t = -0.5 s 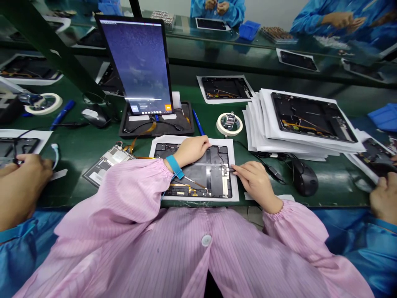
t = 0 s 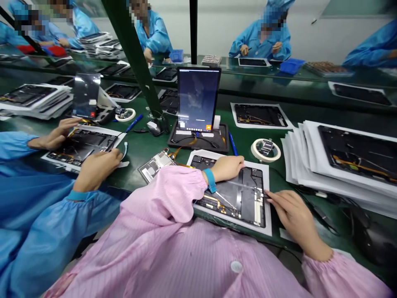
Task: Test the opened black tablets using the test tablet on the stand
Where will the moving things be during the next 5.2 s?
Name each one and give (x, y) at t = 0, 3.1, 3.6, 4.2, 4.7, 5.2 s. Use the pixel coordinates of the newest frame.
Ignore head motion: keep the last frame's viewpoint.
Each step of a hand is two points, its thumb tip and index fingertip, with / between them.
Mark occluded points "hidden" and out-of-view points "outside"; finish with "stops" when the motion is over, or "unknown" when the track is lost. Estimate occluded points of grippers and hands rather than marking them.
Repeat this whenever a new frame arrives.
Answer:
opened black tablet on white paper: (228, 190) (222, 187) stops
black USB adapter cable: (298, 192) (298, 192) (298, 192) (291, 192) (286, 192) (269, 196)
left hand: (244, 165)/(242, 166) (234, 164)/(234, 162) (243, 170)/(238, 166) (247, 166)/(239, 168) stops
right hand: (271, 201)/(263, 193) outside (262, 200)/(260, 198) (276, 179)/(266, 171) (286, 194)/(280, 187) (267, 192)/(264, 193)

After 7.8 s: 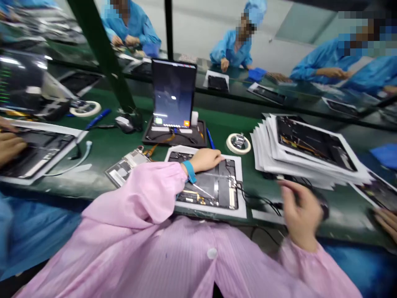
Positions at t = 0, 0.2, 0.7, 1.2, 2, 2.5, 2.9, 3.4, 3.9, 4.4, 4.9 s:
blue pen: (211, 139) (211, 139) (211, 139) (211, 139) (211, 139) (211, 139) (211, 139) (211, 139) (209, 134) (271, 157) (258, 169)
black USB adapter cable: (254, 198) (239, 192) (264, 188) (243, 184) (255, 173) (255, 173) (255, 173) (240, 176) (243, 174) (247, 171) hidden
orange flex ribbon cable: (151, 151) (151, 151) (151, 151) (151, 151) (151, 151) (151, 151) (151, 151) (151, 151) (151, 151) (151, 151) (180, 171)
left hand: (224, 159)/(217, 162) (224, 159)/(216, 162) (223, 159)/(216, 162) (223, 159)/(215, 162) (225, 159)/(217, 162) (225, 158)/(218, 161) (225, 159)/(218, 162) (224, 159)/(217, 162) (168, 113)/(171, 103) (158, 123)/(154, 122) (186, 171)/(182, 166)
right hand: (270, 187)/(266, 180) (234, 182)/(238, 190) (264, 177)/(258, 180) (241, 181)/(237, 171) unknown

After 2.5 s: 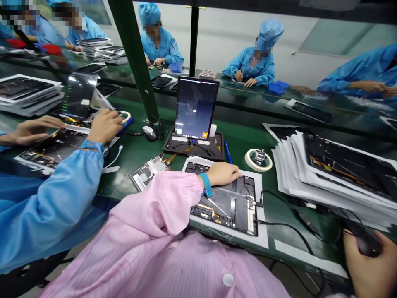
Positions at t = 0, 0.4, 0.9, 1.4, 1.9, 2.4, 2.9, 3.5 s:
opened black tablet on white paper: (221, 197) (221, 197) (218, 198) (212, 195) stops
blue pen: (228, 154) (228, 154) (228, 154) (227, 148) (303, 185) (284, 195) (282, 194) (225, 159)
black USB adapter cable: (277, 195) (277, 195) (260, 197) (264, 196) (270, 195) stops
orange flex ribbon cable: (171, 159) (171, 159) (171, 159) (171, 159) (171, 159) (195, 182) (192, 179) (196, 171)
left hand: (243, 175)/(234, 177) (243, 175)/(234, 177) (242, 176)/(233, 178) (190, 126)/(193, 117) (178, 133)/(174, 132) (201, 184)/(198, 178) (199, 182)/(197, 186) (202, 176)/(201, 178)

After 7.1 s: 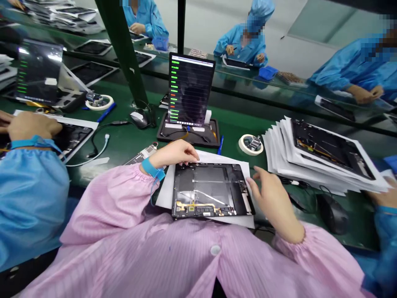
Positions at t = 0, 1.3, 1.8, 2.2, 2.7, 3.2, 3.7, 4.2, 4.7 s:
black charging cable: hidden hidden hidden hidden hidden (260, 192) (255, 189) (257, 191) (251, 193)
orange flex ribbon cable: (187, 153) (193, 181) (194, 179) (186, 174) (188, 176) (168, 148) stops
left hand: (198, 162)/(199, 163) (189, 177)/(193, 181) (193, 179)/(194, 182) (203, 158)/(203, 156) (210, 132)/(206, 124) (225, 164)/(221, 162) (226, 166)/(221, 168) (229, 166)/(224, 168) (234, 165)/(228, 166)
right hand: (246, 179)/(248, 170) (197, 181)/(199, 182) (199, 181)/(199, 182) (199, 177)/(200, 180) (198, 180)/(199, 180) (261, 197)/(258, 192) (255, 190)/(249, 187) (255, 192)/(249, 190) (252, 198)/(246, 196)

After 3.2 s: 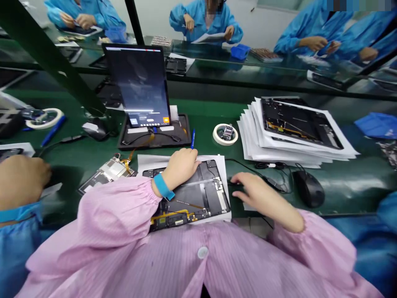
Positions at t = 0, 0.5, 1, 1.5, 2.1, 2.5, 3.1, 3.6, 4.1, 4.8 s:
black charging cable: (234, 183) (229, 181) (230, 183) (225, 187) (228, 188) (227, 190) (226, 185) (224, 183) stops
left hand: (198, 161)/(194, 158) (199, 163)/(196, 165) (201, 162)/(198, 165) (207, 159)/(203, 161) (204, 161)/(200, 164) (205, 162)/(201, 164) (207, 158)/(204, 160) (127, 121)/(129, 116) (139, 116)/(127, 107) (152, 119)/(145, 104)
right hand: (238, 187)/(235, 182) (231, 181)/(225, 179) (230, 184)/(225, 183) (227, 191)/(223, 189) (233, 191)/(225, 188) (229, 191)/(222, 187) (227, 188)/(224, 184) stops

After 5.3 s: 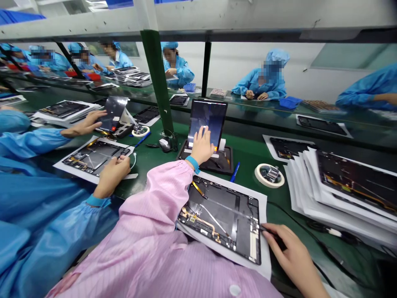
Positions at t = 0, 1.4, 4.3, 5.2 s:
black charging cable: (265, 229) (268, 230) (268, 258) (268, 258)
black USB adapter cable: (292, 217) (292, 217) (292, 217) (267, 233)
left hand: (212, 144)/(212, 132) (247, 202)/(244, 200) (248, 201)/(245, 199) (247, 198)/(245, 200)
right hand: (265, 234)/(262, 228) (268, 232)/(268, 235) (370, 271)/(379, 251) (260, 230)/(267, 248)

